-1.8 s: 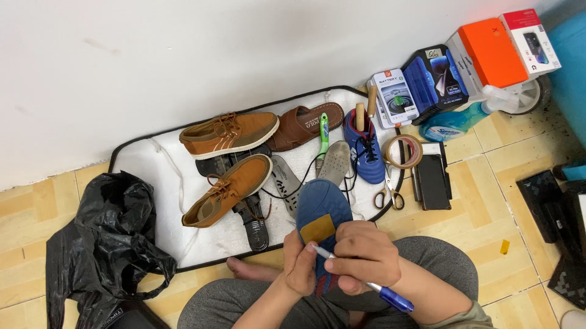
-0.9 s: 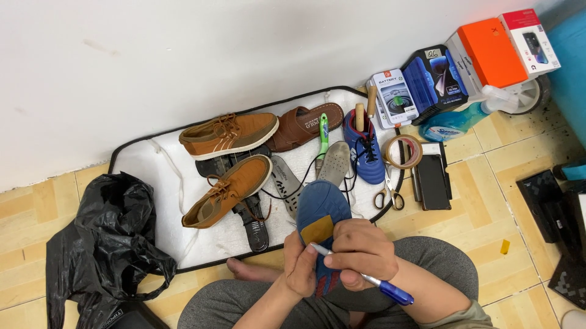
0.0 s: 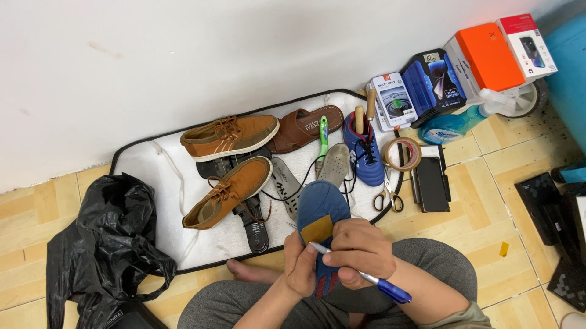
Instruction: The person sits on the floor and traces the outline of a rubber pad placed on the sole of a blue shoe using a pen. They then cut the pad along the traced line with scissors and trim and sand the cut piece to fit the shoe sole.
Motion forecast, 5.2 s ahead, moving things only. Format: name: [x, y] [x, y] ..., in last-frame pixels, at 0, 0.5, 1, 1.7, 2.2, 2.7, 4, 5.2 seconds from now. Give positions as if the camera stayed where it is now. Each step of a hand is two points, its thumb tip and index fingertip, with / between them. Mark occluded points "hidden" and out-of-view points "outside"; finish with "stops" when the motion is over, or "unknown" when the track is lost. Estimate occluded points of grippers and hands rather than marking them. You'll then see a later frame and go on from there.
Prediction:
blue and silver pen: [361, 273] [360, 274] [359, 274] [358, 275] [364, 255] [361, 251] [353, 252] [360, 257]
right hand: [338, 273]/[326, 261] [338, 273]/[324, 261] [336, 272]/[323, 261] [334, 272]/[323, 262] [343, 258]/[330, 253] [332, 245]/[335, 247] [329, 250]/[328, 245] [344, 245]/[340, 252]

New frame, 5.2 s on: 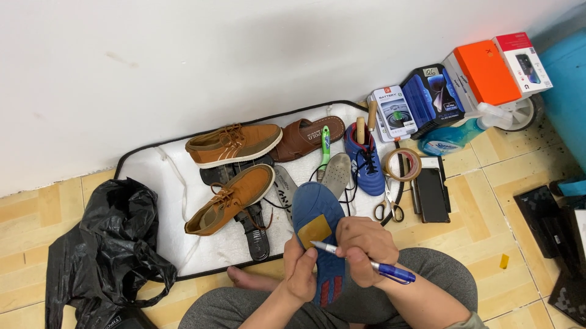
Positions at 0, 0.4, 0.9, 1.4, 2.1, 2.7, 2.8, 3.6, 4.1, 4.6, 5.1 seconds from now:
blue and silver pen: [363, 260] [356, 258] [356, 257] [370, 248] [364, 255] [372, 246] [373, 243] [403, 237] [402, 237] [385, 247] [366, 259]
right hand: [347, 248]/[343, 256] [334, 251]/[332, 252] [335, 251]/[332, 251] [356, 231]/[349, 239] [346, 242]/[341, 251] [360, 229]/[350, 241] [363, 228]/[351, 237] [412, 220]/[392, 224] [410, 221]/[391, 225] [385, 243]/[369, 241] [339, 268]/[335, 250]

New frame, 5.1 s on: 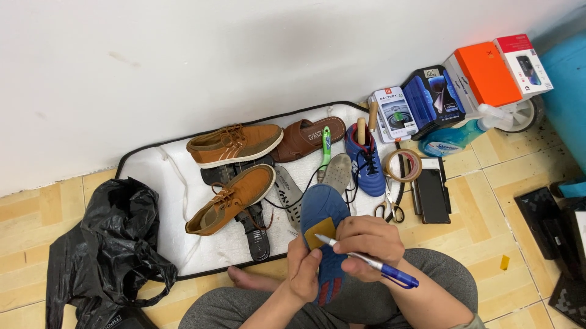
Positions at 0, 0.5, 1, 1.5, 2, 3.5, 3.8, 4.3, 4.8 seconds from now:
right hand: [339, 268]/[335, 251] [340, 261]/[335, 249] [341, 249]/[337, 251] [339, 250]/[335, 252] [338, 249]/[333, 251] [342, 243]/[335, 249] [336, 248]/[331, 250] [341, 245]/[334, 249] [343, 245]/[335, 250]

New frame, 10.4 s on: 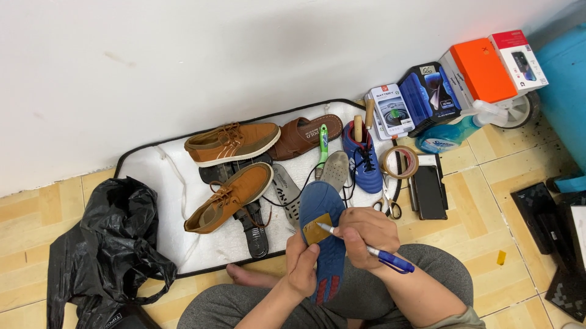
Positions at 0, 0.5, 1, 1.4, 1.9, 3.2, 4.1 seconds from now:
blue and silver pen: [365, 247] [364, 245] [379, 235] [360, 242] [352, 245] [358, 238] [359, 237]
left hand: [315, 250]/[331, 234] [314, 250]/[329, 237] [313, 247]/[326, 238] [309, 246]/[321, 227] [308, 246]/[320, 232] [309, 246]/[321, 223] [309, 246]/[321, 225]
right hand: [344, 228]/[339, 235] [343, 225]/[337, 233] [365, 213]/[351, 225] [339, 258]/[333, 239] [335, 237]/[332, 243] [343, 223]/[337, 232] [346, 221]/[337, 231]

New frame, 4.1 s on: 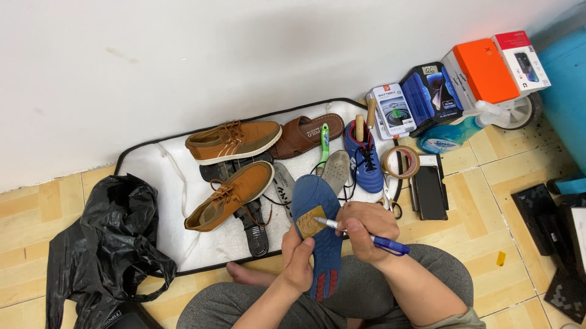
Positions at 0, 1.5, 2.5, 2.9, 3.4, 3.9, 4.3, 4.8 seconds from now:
blue and silver pen: [361, 235] [375, 229] [352, 251] [348, 252] [349, 252] [347, 250] [350, 251] [357, 248]
right hand: [348, 219]/[339, 229] [368, 210]/[353, 223] [327, 241]/[330, 245] [323, 244]/[325, 246] [325, 244]/[327, 246] [323, 243]/[325, 245] [326, 242]/[329, 245] [332, 234]/[335, 242]

